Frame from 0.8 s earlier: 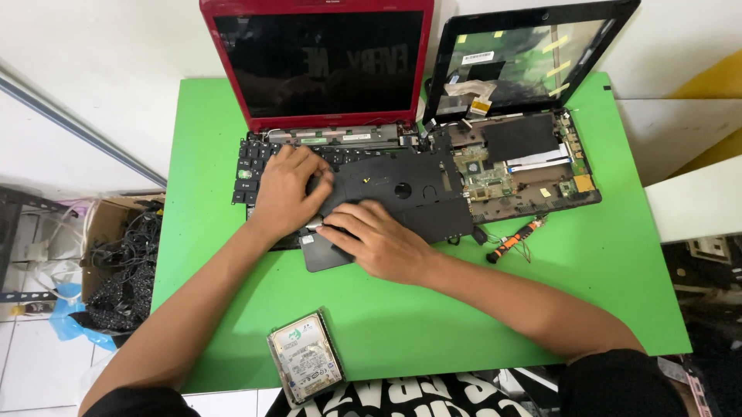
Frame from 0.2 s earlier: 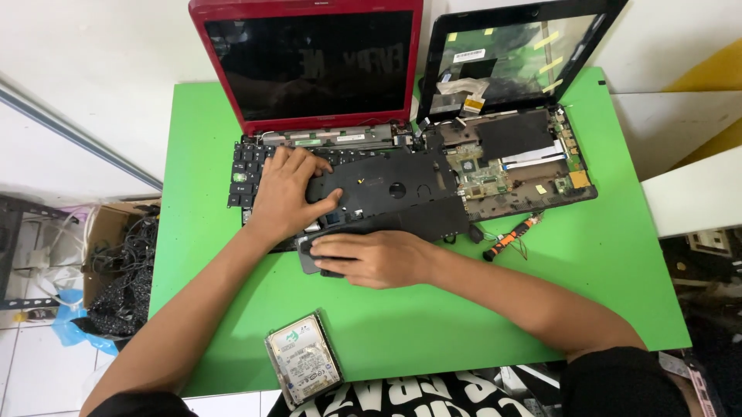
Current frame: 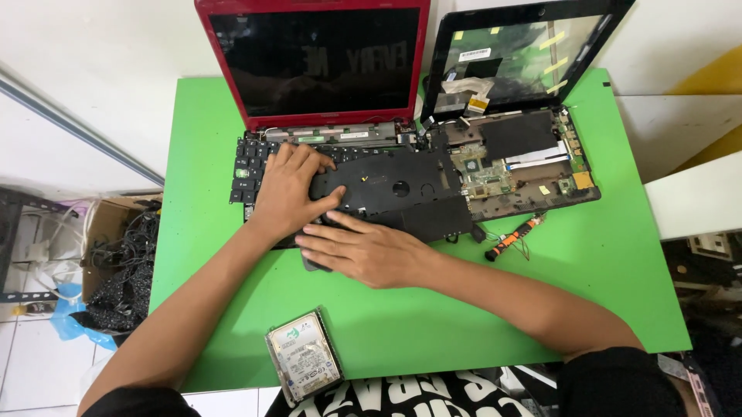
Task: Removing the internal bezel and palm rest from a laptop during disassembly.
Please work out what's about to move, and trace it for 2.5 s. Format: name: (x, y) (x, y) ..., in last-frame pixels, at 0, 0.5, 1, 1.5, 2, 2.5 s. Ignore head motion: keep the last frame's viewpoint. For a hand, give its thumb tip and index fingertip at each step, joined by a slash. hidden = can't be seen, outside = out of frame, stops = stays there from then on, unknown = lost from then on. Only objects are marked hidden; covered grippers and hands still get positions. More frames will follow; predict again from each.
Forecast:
left hand: (341, 190)/(330, 170) (339, 190)/(330, 170) (345, 182)/(331, 163) (348, 189)/(341, 187) (346, 190)/(338, 187) (345, 190)/(346, 178)
right hand: (332, 268)/(306, 257) (334, 273)/(306, 264) (338, 263)/(320, 259) (338, 258)/(325, 248) (339, 265)/(337, 268) (340, 261)/(337, 262)

